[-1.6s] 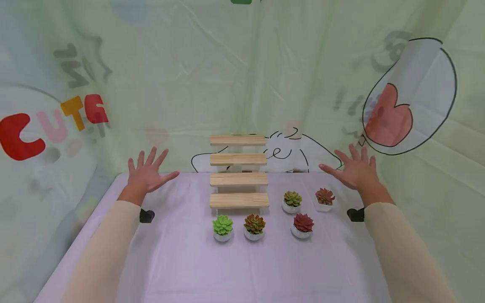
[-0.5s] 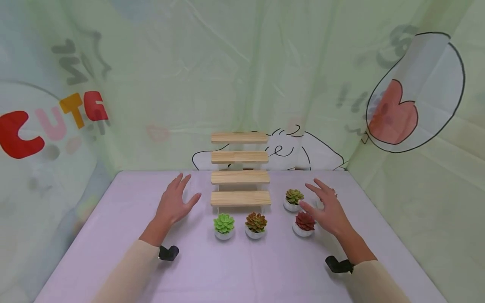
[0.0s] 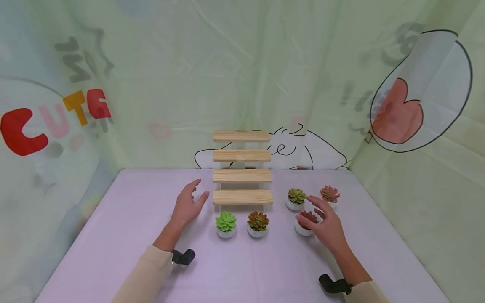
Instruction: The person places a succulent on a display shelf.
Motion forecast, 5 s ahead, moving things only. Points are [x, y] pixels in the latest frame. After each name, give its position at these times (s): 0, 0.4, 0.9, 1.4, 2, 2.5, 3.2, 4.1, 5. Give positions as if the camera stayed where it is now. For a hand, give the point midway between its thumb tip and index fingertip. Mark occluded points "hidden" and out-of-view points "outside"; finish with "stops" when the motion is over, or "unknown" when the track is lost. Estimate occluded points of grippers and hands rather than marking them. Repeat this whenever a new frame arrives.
dark red succulent in round white pot: [306, 223] [306, 223] [306, 223] [308, 223] [308, 223] [305, 222] [296, 217] [279, 201] [259, 181]
left hand: [216, 186] [222, 188] [224, 191] [229, 193] stops
right hand: [313, 206] [313, 213] [313, 217] [312, 221] [312, 221] [310, 220] [302, 214] [287, 200] [269, 181]

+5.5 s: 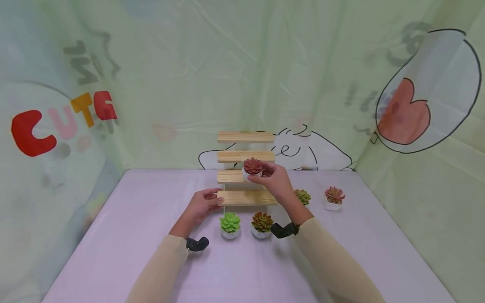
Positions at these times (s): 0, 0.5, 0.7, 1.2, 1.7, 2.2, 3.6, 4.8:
dark red succulent in round white pot: [252, 169] [245, 156] [244, 151] [235, 138] [233, 131] stops
right hand: [263, 169] [255, 156] [253, 152] [245, 139] [244, 131] [243, 128] [260, 145] [299, 179]

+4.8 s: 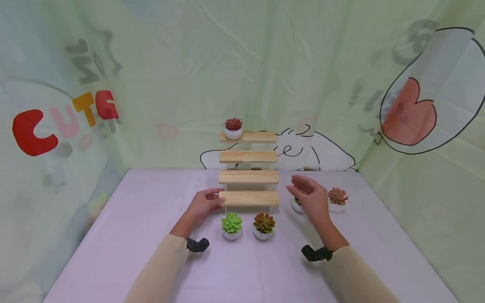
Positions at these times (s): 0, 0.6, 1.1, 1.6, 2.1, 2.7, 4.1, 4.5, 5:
pink succulent in square white pot: [337, 199] [337, 199] [337, 199] [337, 199] [337, 199] [337, 198] [331, 181] [324, 174] [314, 166]
right hand: [301, 180] [328, 194] [351, 194] [356, 196] [350, 196] [349, 199] [344, 182] [337, 175] [328, 167]

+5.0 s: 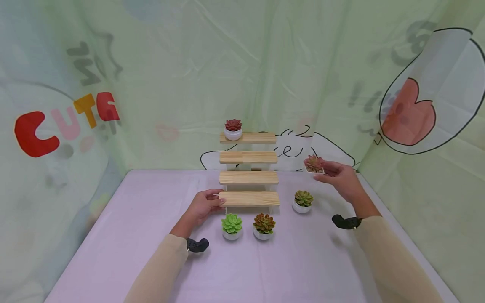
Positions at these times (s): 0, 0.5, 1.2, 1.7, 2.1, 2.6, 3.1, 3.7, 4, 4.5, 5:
pink succulent in square white pot: [314, 166] [301, 159] [287, 146] [276, 136] [270, 131] [264, 128] stops
right hand: [328, 167] [315, 162] [300, 148] [289, 137] [283, 132] [278, 129] [275, 128] [277, 128] [283, 132] [296, 148] [307, 165]

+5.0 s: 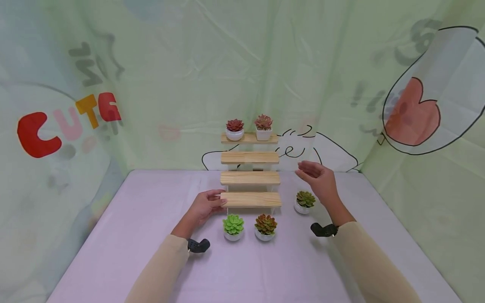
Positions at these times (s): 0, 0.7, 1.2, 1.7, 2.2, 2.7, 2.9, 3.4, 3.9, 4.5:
olive green succulent in round white pot: [305, 201] [305, 201] [305, 201] [305, 202] [305, 202] [304, 200] [302, 199] [295, 194] [282, 186] [271, 181]
right hand: [309, 165] [314, 191] [315, 198] [315, 202] [315, 203] [313, 200] [312, 198] [305, 193] [293, 186] [283, 180]

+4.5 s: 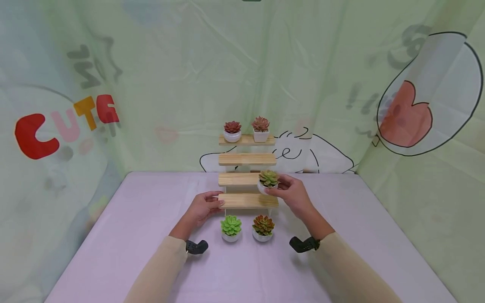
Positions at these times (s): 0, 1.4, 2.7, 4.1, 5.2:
olive green succulent in round white pot: [268, 182] [243, 163] [233, 151] stops
right hand: [280, 181] [255, 163] [245, 153] [259, 161] [273, 198]

